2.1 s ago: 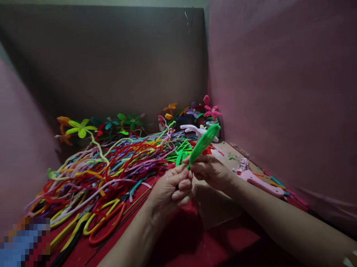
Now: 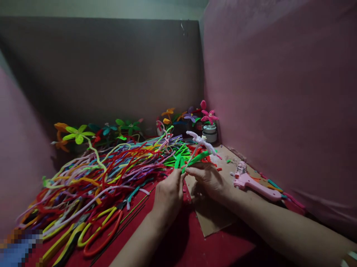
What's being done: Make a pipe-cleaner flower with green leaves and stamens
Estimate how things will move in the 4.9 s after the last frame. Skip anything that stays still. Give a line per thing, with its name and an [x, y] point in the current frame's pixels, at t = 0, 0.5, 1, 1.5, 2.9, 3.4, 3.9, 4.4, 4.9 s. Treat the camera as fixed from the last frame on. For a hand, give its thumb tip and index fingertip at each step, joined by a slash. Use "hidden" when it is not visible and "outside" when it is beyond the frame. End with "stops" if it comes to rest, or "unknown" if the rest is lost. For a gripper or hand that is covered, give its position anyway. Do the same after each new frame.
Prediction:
lilac pipe-cleaner flower with green leaf: [195, 151] [191, 151] [193, 154] [188, 149] [188, 150] [186, 155] [179, 158] [179, 163] [181, 159]
left hand: [186, 177]/[187, 180] [185, 172]/[185, 176] [187, 182]/[187, 183] [185, 172]/[186, 177] [185, 177]/[188, 172] [187, 173]/[182, 173] [185, 177]/[180, 184] [185, 188]/[183, 197] [188, 187]/[187, 180]

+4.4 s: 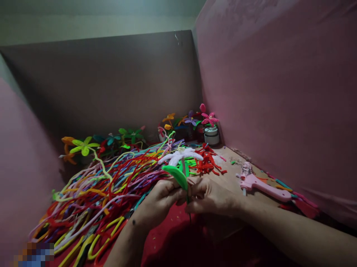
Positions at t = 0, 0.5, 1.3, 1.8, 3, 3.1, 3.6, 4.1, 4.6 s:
lilac pipe-cleaner flower with green leaf: [182, 168] [184, 164] [177, 165] [176, 174] [181, 161] [175, 162] [176, 164] [184, 156] [180, 156]
left hand: [191, 193]/[189, 203] [193, 192]/[192, 185] [190, 191]/[191, 185] [188, 201]/[189, 204] [192, 185]/[189, 190] [189, 184]/[187, 190] [189, 184]/[189, 191] [184, 175]/[185, 183] [190, 178]/[189, 182]
right hand: [187, 210]/[179, 211] [186, 195]/[187, 204] [185, 193]/[181, 201] [191, 213]/[188, 219] [189, 189]/[185, 202] [187, 191]/[185, 203] [188, 195]/[183, 208] [190, 184]/[185, 192] [192, 184]/[188, 191]

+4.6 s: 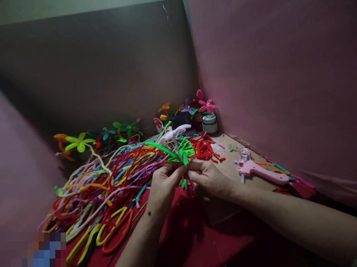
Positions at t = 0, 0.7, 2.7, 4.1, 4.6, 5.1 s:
lilac pipe-cleaner flower with green leaf: [176, 147] [187, 138] [185, 136] [174, 162] [171, 162] [172, 156]
left hand: [187, 168]/[187, 172] [175, 166]/[172, 162] [171, 208]/[169, 209] [184, 182]/[182, 187] [183, 185]/[187, 180] [184, 176]/[183, 176]
right hand: [190, 174]/[186, 181] [192, 160]/[192, 167] [190, 165]/[197, 175] [183, 189]/[183, 193] [184, 196]/[183, 198] [187, 184]/[190, 188]

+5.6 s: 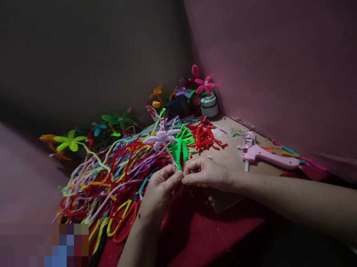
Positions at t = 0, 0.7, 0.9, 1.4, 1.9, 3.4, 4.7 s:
lilac pipe-cleaner flower with green leaf: [168, 151] [170, 148] [168, 151] [162, 158] [162, 155] [156, 162] [159, 158]
left hand: [184, 172]/[180, 181] [184, 173]/[183, 175] [186, 174]/[185, 176] [185, 175]/[186, 182] [183, 173]/[183, 176] [184, 181]/[184, 180] [184, 175]/[183, 182]
right hand: [184, 181]/[189, 184] [185, 181]/[185, 183] [186, 186]/[188, 187] [187, 187]/[191, 191] [187, 182]/[190, 187] [191, 185]/[190, 189] [190, 182]/[190, 184]

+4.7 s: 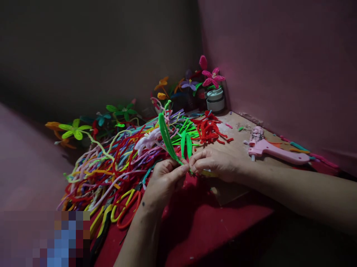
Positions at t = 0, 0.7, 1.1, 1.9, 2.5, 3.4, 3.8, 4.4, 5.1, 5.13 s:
lilac pipe-cleaner flower with green leaf: [165, 147] [163, 148] [162, 148] [164, 145] [167, 150] [169, 150] [167, 145] [159, 151] [168, 150] [167, 151]
yellow tape roll: [208, 173] [199, 171] hidden hidden hidden hidden hidden hidden [193, 192] [192, 190]
left hand: [189, 165]/[187, 173] [188, 161]/[186, 176] [186, 163]/[186, 176] [181, 157]/[184, 165] [185, 163]/[178, 178] [186, 167]/[187, 173] [186, 162]/[186, 166] [183, 163]/[185, 167] [186, 163]/[181, 171] [186, 163]/[181, 171]
right hand: [195, 172]/[195, 175] [190, 178]/[189, 177] [193, 175]/[192, 183] [191, 170]/[191, 179] [190, 176]/[189, 182] [191, 177]/[188, 188] [193, 174]/[194, 183] [191, 177]/[190, 189] [183, 196]/[188, 178] [182, 201]/[188, 178]

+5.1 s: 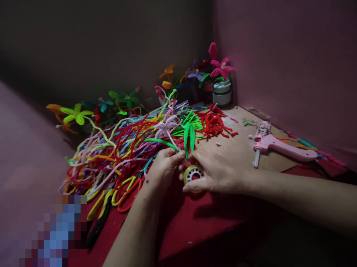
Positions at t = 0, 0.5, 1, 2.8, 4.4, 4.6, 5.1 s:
lilac pipe-cleaner flower with green leaf: [171, 139] [174, 137] [179, 142] [182, 147] stops
scissors with red and yellow handles: [128, 191] [128, 191] [128, 191] [108, 222] [184, 227] stops
yellow tape roll: [194, 179] [199, 172] hidden hidden hidden hidden hidden
left hand: [189, 152]/[184, 160] [190, 154]/[182, 163] [190, 162]/[185, 167] [134, 204]/[124, 200] [202, 214]/[206, 227] [201, 213]/[206, 226] [202, 211]/[201, 230]
right hand: [184, 188]/[190, 167] [193, 175]/[194, 170] [192, 172]/[193, 177] [195, 171]/[197, 176] [195, 166]/[197, 172] [195, 166]/[200, 174] [198, 167]/[206, 174]

